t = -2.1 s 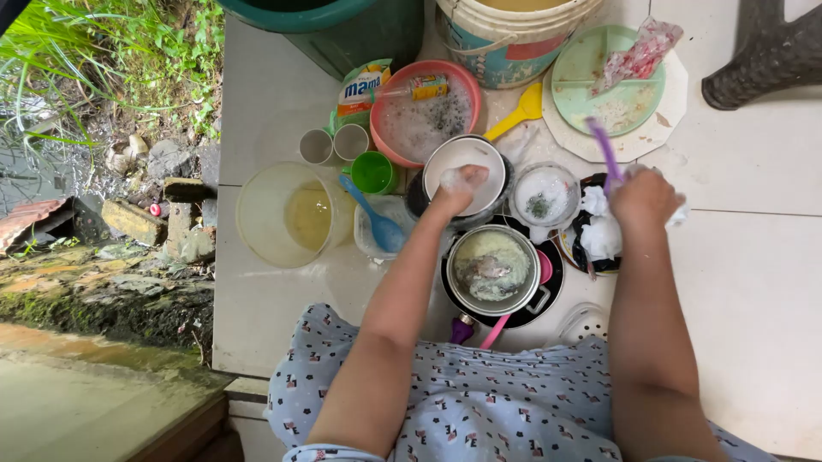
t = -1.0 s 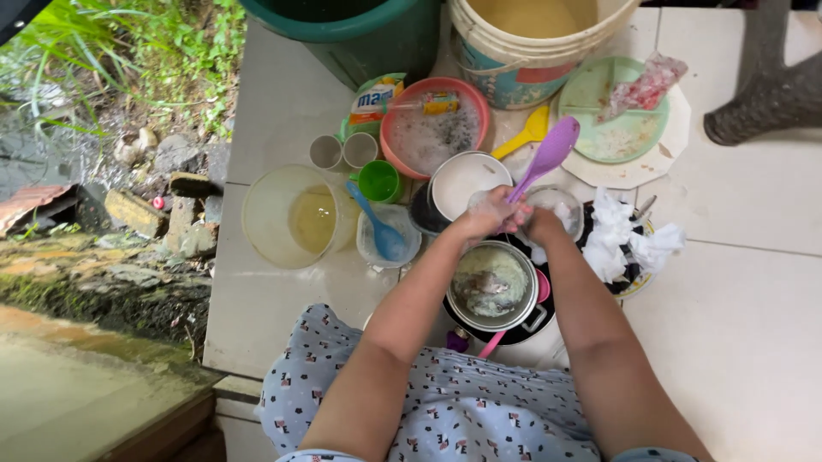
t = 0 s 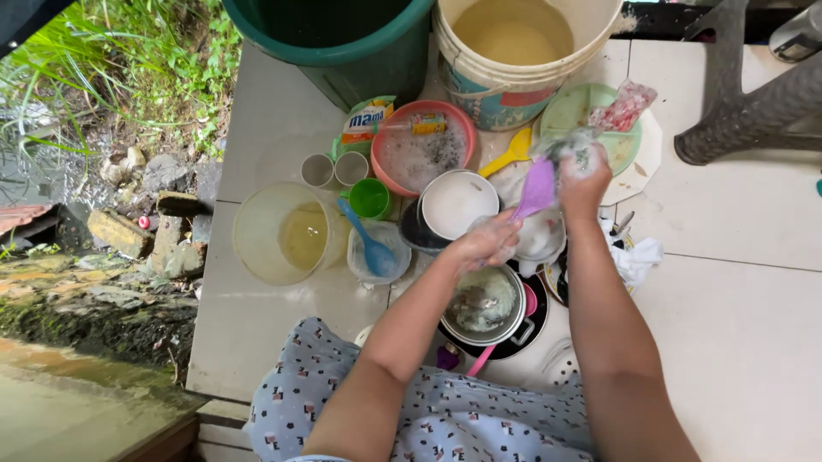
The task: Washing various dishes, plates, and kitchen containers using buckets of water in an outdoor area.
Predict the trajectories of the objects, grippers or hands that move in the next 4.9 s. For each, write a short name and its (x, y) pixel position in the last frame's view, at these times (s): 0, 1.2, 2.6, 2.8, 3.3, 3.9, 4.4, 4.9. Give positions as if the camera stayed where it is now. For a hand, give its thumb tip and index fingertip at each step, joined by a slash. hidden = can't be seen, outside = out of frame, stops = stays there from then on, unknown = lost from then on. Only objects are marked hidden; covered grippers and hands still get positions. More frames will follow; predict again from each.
purple plastic rice spoon: (530, 200) (541, 192) (522, 181) (535, 166) (525, 213) (541, 197) (527, 218) (541, 212)
green scouring pad: (574, 150) (576, 186) (592, 186) (543, 191) (566, 179) (600, 181) (569, 194) (590, 190)
left hand: (521, 221)/(530, 213) (529, 225)/(532, 216) (519, 192)/(525, 196) (520, 203)/(533, 188) (537, 201)/(540, 204) (523, 185)/(524, 177) (526, 200)/(530, 188) (535, 206)/(540, 197)
right hand: (563, 152)/(572, 144) (549, 195)/(556, 183) (599, 183)/(613, 145) (515, 209)/(513, 189) (552, 180)/(559, 160) (588, 177)/(613, 157) (542, 194)/(549, 182) (554, 185)/(560, 173)

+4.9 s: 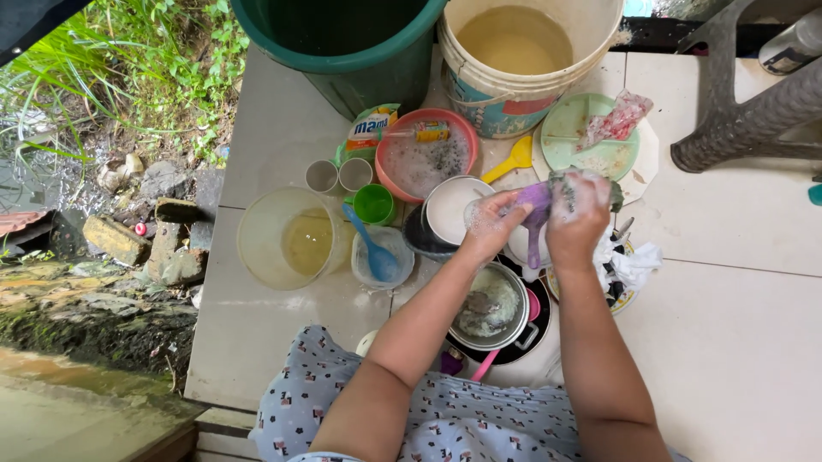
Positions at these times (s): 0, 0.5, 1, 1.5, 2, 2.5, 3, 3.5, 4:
purple plastic rice spoon: (534, 216) (515, 207) (533, 221) (509, 212) (504, 224) (500, 207) (495, 212) (501, 207) (504, 208)
green scouring pad: (584, 193) (560, 198) (574, 191) (525, 214) (536, 208) (547, 216) (535, 216) (541, 223) (543, 221)
left hand: (528, 210)/(533, 201) (521, 209)/(527, 198) (522, 205)/(525, 193) (514, 189)/(509, 168) (518, 210)/(524, 203) (509, 208)/(499, 170) (500, 204)/(493, 185) (502, 202)/(494, 179) (502, 204)/(502, 180)
right hand: (547, 189)/(554, 176) (524, 203)/(531, 188) (571, 180)/(577, 172) (511, 221)/(515, 194) (528, 193)/(536, 175) (557, 195)/(561, 176) (527, 201)/(530, 185) (553, 199)/(549, 183) (554, 203)/(560, 190)

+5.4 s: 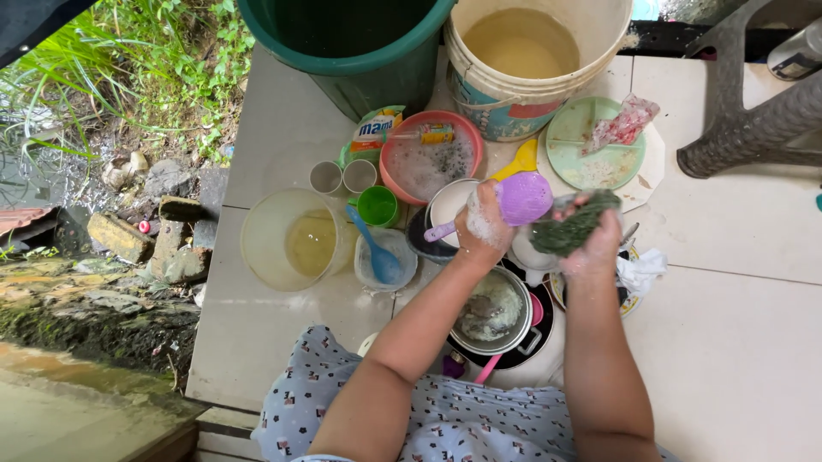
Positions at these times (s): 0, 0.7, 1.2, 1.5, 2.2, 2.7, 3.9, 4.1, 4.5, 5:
purple plastic rice spoon: (505, 208) (501, 217) (466, 205) (464, 206) (459, 207) (420, 220) stops
green scouring pad: (573, 223) (540, 216) (546, 220) (534, 236) (542, 241) hidden hidden hidden hidden hidden
metal pot with handles: (489, 309) (489, 309) (489, 309) (489, 309) (499, 310) (546, 268) (579, 187) (565, 192) (540, 186) (552, 190)
left hand: (510, 199)/(494, 181) (508, 212)/(509, 196) (472, 201)/(464, 185) (469, 220)/(461, 199) (467, 205)/(457, 187) (507, 238)/(532, 208) (492, 192)/(500, 169) (493, 191)/(503, 168) (475, 196)/(484, 170) (467, 182)/(475, 157)
right hand: (605, 198)/(586, 199) (543, 204)/(548, 202) (553, 201)/(550, 204) (522, 255)/(530, 248) (499, 283)/(494, 279) (582, 245)/(565, 235) (572, 172)/(572, 163) (558, 162)/(555, 149) (488, 175)/(481, 160) (538, 184)/(525, 168)

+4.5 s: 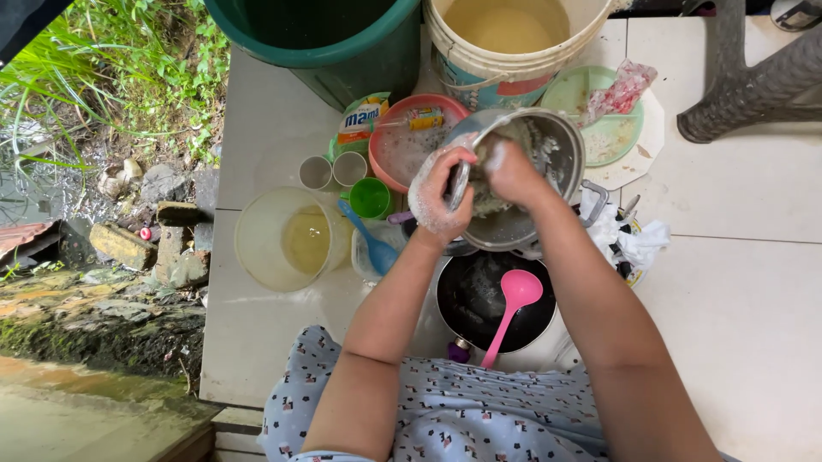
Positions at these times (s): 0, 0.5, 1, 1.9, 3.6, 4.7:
metal pot with handles: (514, 180) (530, 181) (540, 192) (506, 205) (507, 208) (514, 208)
left hand: (463, 187)/(469, 161) (454, 172)/(460, 147) (474, 185)/(491, 159) (456, 178)/(466, 151) (451, 170)/(454, 141) (459, 171)/(465, 141)
right hand: (478, 163)/(471, 148) (530, 170)/(516, 154) (483, 184)/(482, 171) (451, 208)/(439, 191) outside (545, 175)/(555, 183)

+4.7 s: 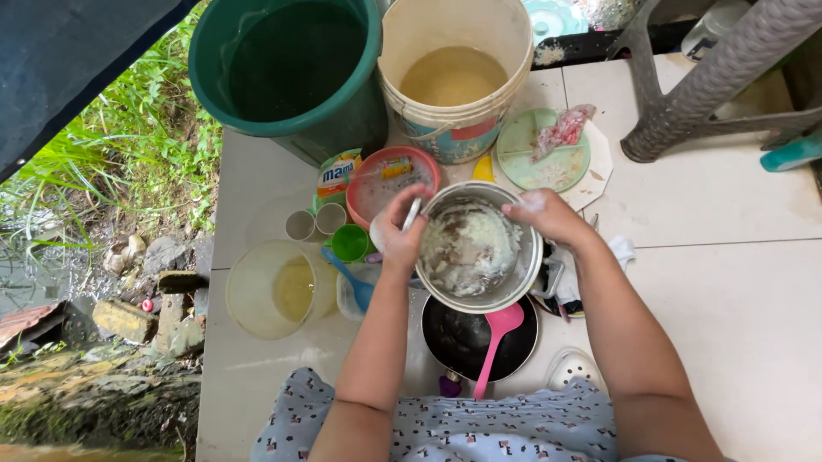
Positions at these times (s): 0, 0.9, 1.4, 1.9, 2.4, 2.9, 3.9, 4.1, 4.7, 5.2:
metal pot with handles: (477, 246) (480, 226) (495, 234) (499, 231) (468, 223) (447, 220) (326, 205) (303, 214) (305, 212) (353, 210)
left hand: (424, 217)/(426, 190) (428, 203)/(429, 189) (444, 209)/(447, 193) (442, 206)/(452, 194) (409, 199)/(415, 191) (389, 199)/(390, 189) (270, 214)/(263, 203) (240, 231)/(232, 220) (243, 227)/(236, 217) (293, 214)/(286, 203)
right hand: (505, 214)/(515, 219) (475, 212)/(482, 201) (445, 217)/(449, 216) (469, 205)/(466, 191) (442, 253)/(438, 252) (448, 208)/(451, 207) (424, 175)/(402, 159) (407, 200)/(402, 197) (401, 224)/(397, 212) (452, 201)/(454, 195)

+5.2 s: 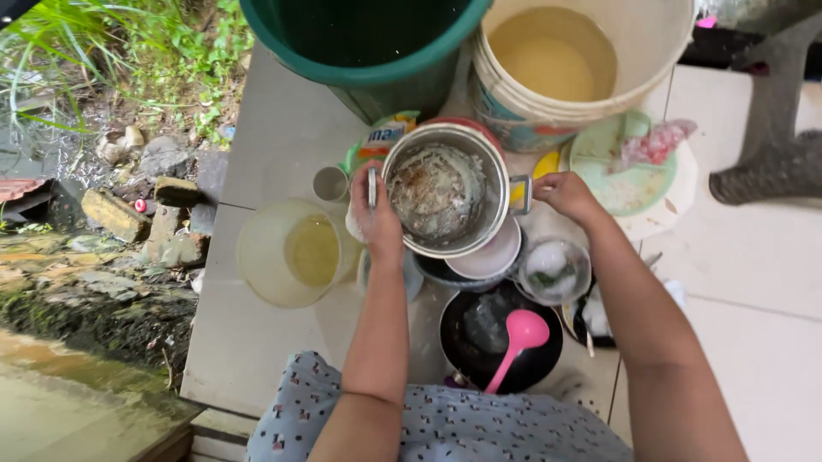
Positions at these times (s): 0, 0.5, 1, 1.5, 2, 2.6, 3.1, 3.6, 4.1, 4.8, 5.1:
metal pot with handles: (444, 190) (432, 157) (375, 147) (364, 134) (336, 138) (395, 156) (429, 147) (458, 147) (455, 147) (434, 142) (433, 140)
green plastic mug: hidden hidden hidden (402, 232) outside (404, 48) (356, 1) (328, 39) (376, 54) outside (404, 24)
left hand: (379, 180)/(373, 165) (345, 176)/(339, 159) (293, 178)/(281, 166) (289, 161)/(278, 151) (271, 160)/(256, 153) (341, 149)/(332, 139) (373, 125)/(370, 113) (413, 127)/(406, 109) (411, 134)/(400, 110) (384, 129)/(378, 116) (380, 130)/(373, 116)
right hand: (534, 191)/(535, 184) (561, 218)/(561, 210) (401, 197)/(395, 183) (398, 198)/(386, 185) outside (412, 51)/(397, 18) (383, 12)/outside (358, 64)/(360, 17) (377, 72)/(357, 63) (428, 14)/(440, 12) (402, 1)/(400, 15)

